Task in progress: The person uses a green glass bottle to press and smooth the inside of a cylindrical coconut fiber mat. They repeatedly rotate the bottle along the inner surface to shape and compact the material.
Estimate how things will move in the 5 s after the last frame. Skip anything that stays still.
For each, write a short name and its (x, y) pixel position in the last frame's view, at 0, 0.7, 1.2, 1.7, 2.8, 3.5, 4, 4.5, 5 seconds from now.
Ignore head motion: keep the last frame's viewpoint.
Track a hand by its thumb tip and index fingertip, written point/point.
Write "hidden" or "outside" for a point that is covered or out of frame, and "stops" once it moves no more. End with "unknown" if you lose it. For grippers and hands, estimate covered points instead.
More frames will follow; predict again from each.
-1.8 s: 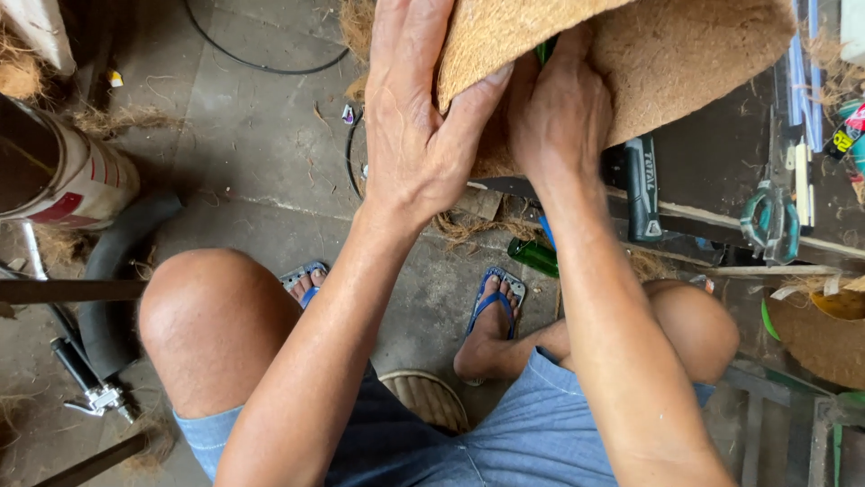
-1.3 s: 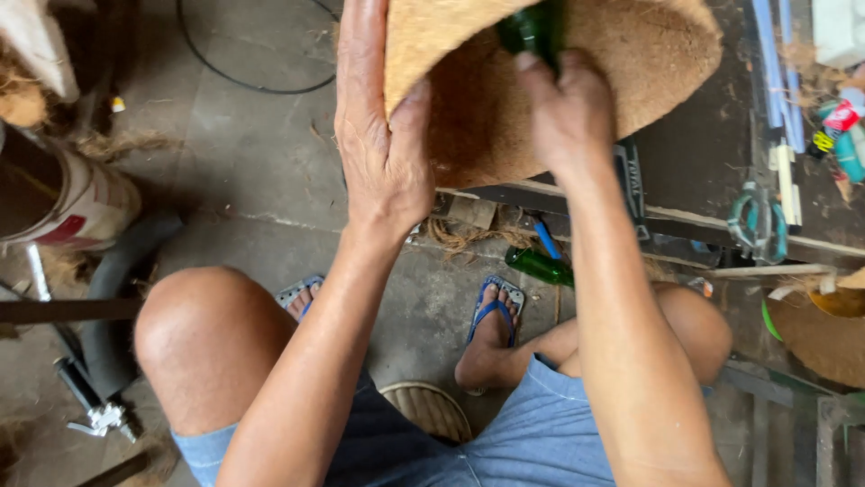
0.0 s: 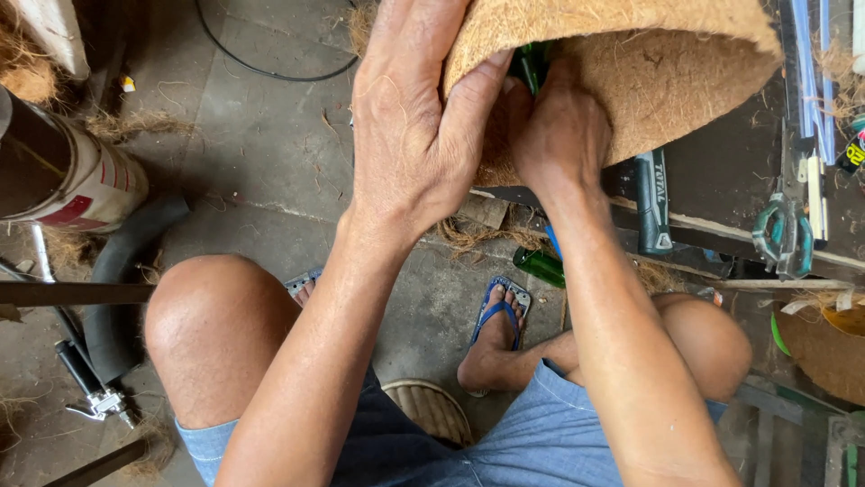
coconut fiber cylinder: (608, 47) (616, 45) (631, 34) (567, 26) (573, 54) (593, 40) (584, 40) (575, 7) (601, 45)
green glass bottle: (532, 61) (544, 69) (553, 59) (541, 66) (536, 23) (544, 76) (528, 83) (580, 65) (610, 96)
left hand: (488, 45)/(489, 19) (493, 54)/outside (487, 53)/outside (412, 70)/outside (401, 59)/outside (448, 85)/outside (445, 90)/(422, 4) (433, 68)/outside (489, 95)/outside
right hand: (518, 76)/(545, 67) (522, 59)/(543, 66) (532, 60)/(541, 69) (527, 61)/(543, 66) (529, 59)/(543, 76) (538, 62)/(550, 71) (527, 68)/(539, 84) (577, 102)/(581, 123) (612, 123)/(622, 140)

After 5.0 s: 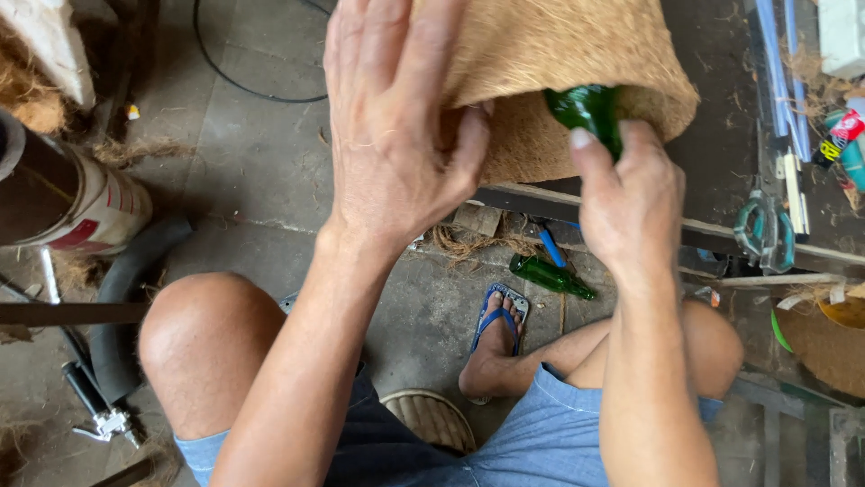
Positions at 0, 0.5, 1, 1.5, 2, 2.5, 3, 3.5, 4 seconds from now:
coconut fiber cylinder: (561, 61) (555, 53) (577, 40) (569, 54) (570, 45) (570, 54) (556, 64) (560, 60) (549, 57)
green glass bottle: (584, 106) (621, 43) (534, 71) (531, 84) (526, 81) (490, 101) (502, 103) (517, 113) (494, 134)
left hand: (465, 109)/outside (420, 61)/outside (452, 74)/outside (461, 73)/outside (458, 84)/outside (450, 86)/(439, 2) (427, 101)/(424, 10) (442, 100)/(434, 11) (437, 97)/(431, 14)
right hand: (586, 131)/(598, 146) (600, 50)/(616, 76) (514, 73)/(530, 83) (524, 86)/(530, 81) (518, 91)/(518, 109) (489, 94)/(499, 108) (491, 99)/(506, 110) (508, 161)/(529, 165) (497, 199)/(518, 202)

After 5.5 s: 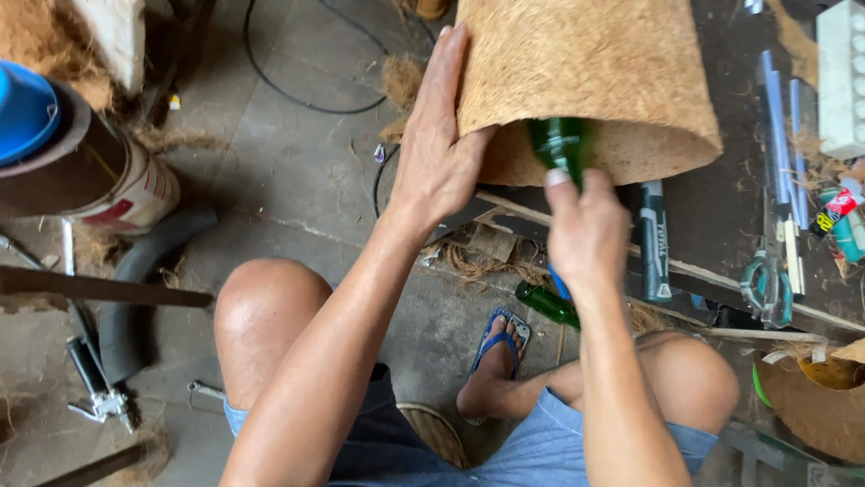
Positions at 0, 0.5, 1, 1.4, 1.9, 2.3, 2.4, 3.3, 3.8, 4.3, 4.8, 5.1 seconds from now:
coconut fiber cylinder: (584, 74) (590, 84) (589, 95) (575, 89) (582, 105) (592, 112) (591, 115) (585, 113) (597, 120) (586, 116) (606, 105) (594, 103)
green glass bottle: (560, 138) (620, 136) (580, 160) (592, 133) (588, 119) (562, 136) (563, 139) (572, 164) (627, 117) (590, 115) (561, 113) (565, 114)
left hand: (486, 121)/(457, 37) (481, 161)/(445, 117) (465, 157)/(460, 118) (461, 150)/(456, 107) (460, 168)/(448, 115) (467, 181)/(460, 129) (467, 179)/(458, 132) (478, 160)/(461, 131) (473, 169)/(470, 143) (477, 173)/(461, 144) (484, 177)/(464, 153) (482, 177)/(464, 153)
right hand: (556, 176)/(563, 196) (623, 164)/(609, 183) (562, 218)/(581, 218) (599, 193)/(612, 201) (583, 140)/(585, 153) (552, 136)/(579, 131) (559, 132)/(558, 162) (582, 238)/(599, 243) (628, 125)/(625, 139) (614, 99)/(614, 119) (560, 116)/(566, 130) (557, 124)/(558, 140)

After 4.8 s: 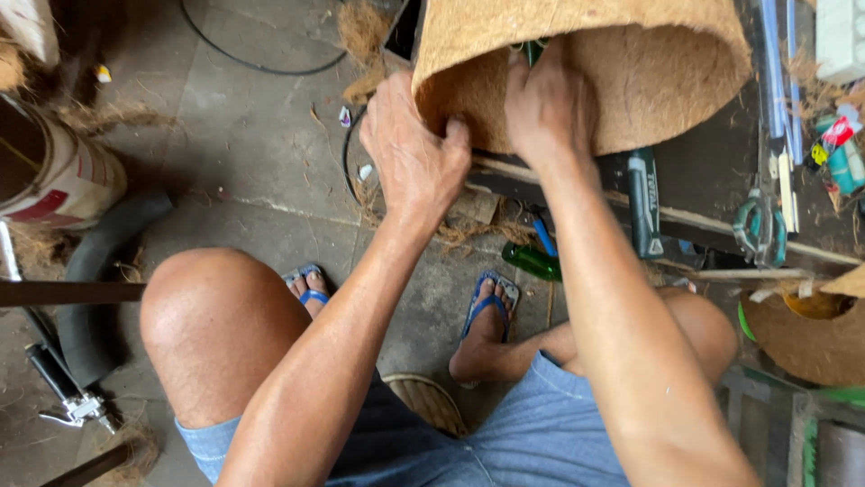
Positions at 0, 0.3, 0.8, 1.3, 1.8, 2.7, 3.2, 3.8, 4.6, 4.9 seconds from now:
coconut fiber cylinder: (581, 34) (566, 33) (584, 44) (571, 30) (549, 56) (557, 34) (570, 39) (560, 44) stops
green glass bottle: (531, 51) (536, 51) (547, 81) (548, 102) (594, 24) (522, 53) (537, 67) (515, 108) (642, 31) (555, 40)
left hand: (447, 132)/(422, 105) (446, 132)/(422, 105) (450, 135)/(424, 103) (451, 128)/(424, 106) (426, 90)/(412, 54) (423, 121)/(399, 48) (425, 117)/(402, 57) (425, 111)/(407, 59) (436, 80)/(415, 22) (424, 113)/(410, 34)
right hand: (530, 54)/(538, 72) (527, 64)/(530, 84) (539, 154)/(554, 160) (545, 207)/(565, 203) (623, 39)/(590, 55) (509, 59)/(531, 59) (530, 118)/(547, 124) (528, 209)/(545, 203) (646, 19)/(642, 40) (562, 51)/(560, 64)

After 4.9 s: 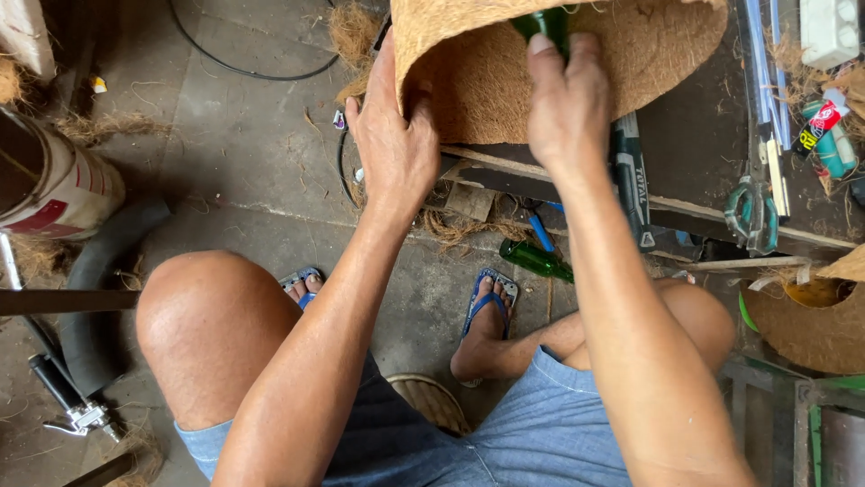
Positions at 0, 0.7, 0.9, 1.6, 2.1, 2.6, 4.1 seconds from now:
coconut fiber cylinder: (547, 34) (549, 10) (553, 14) (564, 24) (516, 23) (531, 31) outside
green glass bottle: (543, 24) (523, 34) (519, 44) (529, 85) (557, 71) (583, 28) hidden
left hand: (415, 102)/(398, 23) (420, 103)/(393, 43) (421, 110)/(392, 42) (426, 100)/(393, 41) (454, 107)/(382, 62) (424, 103)/(385, 29) (427, 113)/(398, 34)
right hand: (550, 35)/(550, 49) (500, 38)/(507, 65) (511, 69)/(524, 75) (531, 176)/(549, 170) (579, 157)/(554, 168) (596, 90)/(596, 75) (506, 27)/(502, 62)

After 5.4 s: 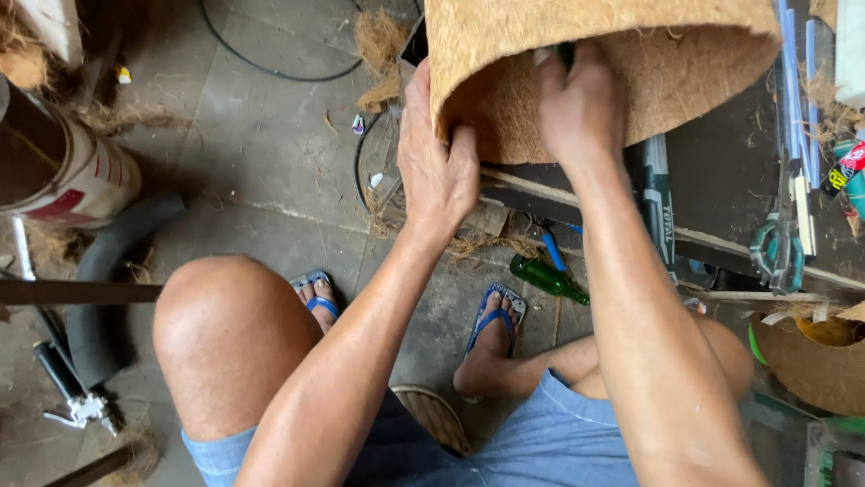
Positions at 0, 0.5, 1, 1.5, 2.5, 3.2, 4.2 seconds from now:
coconut fiber cylinder: (601, 34) (624, 51) (612, 38) (604, 41) (595, 44) (599, 69) (635, 36)
green glass bottle: (562, 53) (556, 52) (550, 52) (538, 79) (643, 52) (624, 47) (556, 35)
left hand: (457, 131)/(435, 55) (465, 130)/(436, 59) (458, 131)/(437, 59) (459, 129)/(436, 60) (498, 136)/(435, 67) (482, 116)/(445, 41) (465, 119)/(437, 49)
right hand: (547, 54)/(555, 58) (551, 48)/(558, 52) (540, 55)/(548, 54) (545, 126)/(557, 134) (662, 100)/(637, 102) (639, 45)/(637, 25) (545, 45)/(553, 59)

